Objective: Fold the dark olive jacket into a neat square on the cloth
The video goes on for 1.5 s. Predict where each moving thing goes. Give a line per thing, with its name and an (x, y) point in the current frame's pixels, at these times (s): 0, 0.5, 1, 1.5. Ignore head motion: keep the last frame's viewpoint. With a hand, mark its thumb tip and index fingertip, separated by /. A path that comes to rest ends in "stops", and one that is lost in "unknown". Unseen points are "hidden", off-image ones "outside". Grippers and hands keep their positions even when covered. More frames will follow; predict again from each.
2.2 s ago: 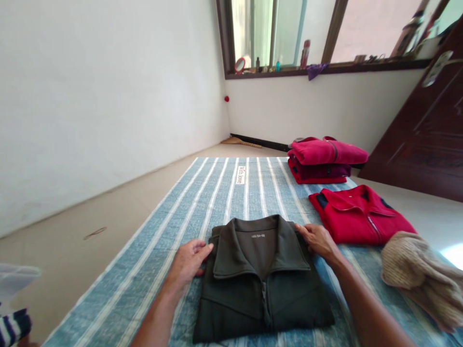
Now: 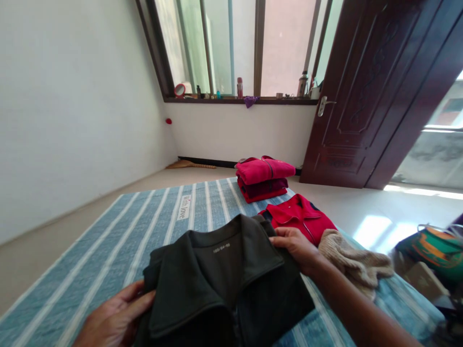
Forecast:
dark olive folded jacket: (226, 289) (297, 217) stops
left hand: (164, 296)/(162, 280) (262, 207)/(259, 205) (269, 216)/(264, 216) (267, 212)/(268, 215)
right hand: (267, 241)/(265, 240) (316, 190)/(315, 189) (316, 202)/(316, 201) (318, 200)/(318, 202)

